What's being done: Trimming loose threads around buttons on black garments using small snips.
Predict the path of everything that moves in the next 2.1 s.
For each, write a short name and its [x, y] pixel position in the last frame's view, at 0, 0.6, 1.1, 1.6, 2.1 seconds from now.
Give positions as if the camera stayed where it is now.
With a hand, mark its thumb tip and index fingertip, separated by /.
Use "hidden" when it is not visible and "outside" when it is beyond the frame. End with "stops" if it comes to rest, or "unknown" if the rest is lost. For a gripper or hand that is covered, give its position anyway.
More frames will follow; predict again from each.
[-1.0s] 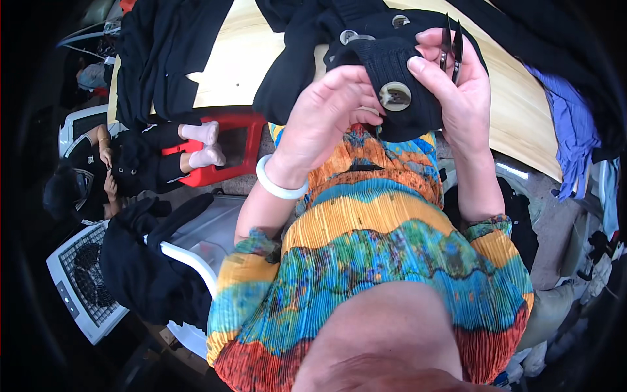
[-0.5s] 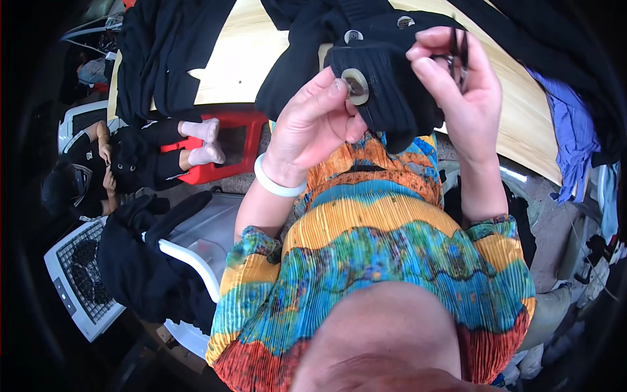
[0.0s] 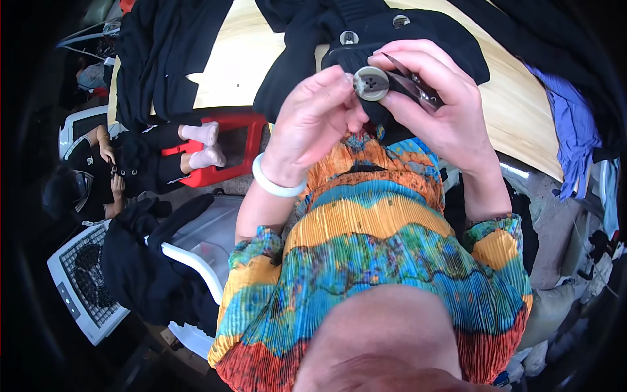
black garment with large buttons: [382, 54] [376, 66] [381, 59] [375, 60] [381, 79]
small dark thread snips: [415, 86] [431, 87] [421, 114] [412, 96] [455, 91]
left hand: [336, 72]/[362, 72] [346, 98]/[366, 78] [338, 82]/[356, 68] [348, 86]/[361, 85] [340, 114]/[368, 80]
right hand: [390, 93]/[386, 58] [395, 92]/[397, 77] [394, 120]/[392, 86] [394, 97]/[394, 80] [417, 97]/[417, 87]

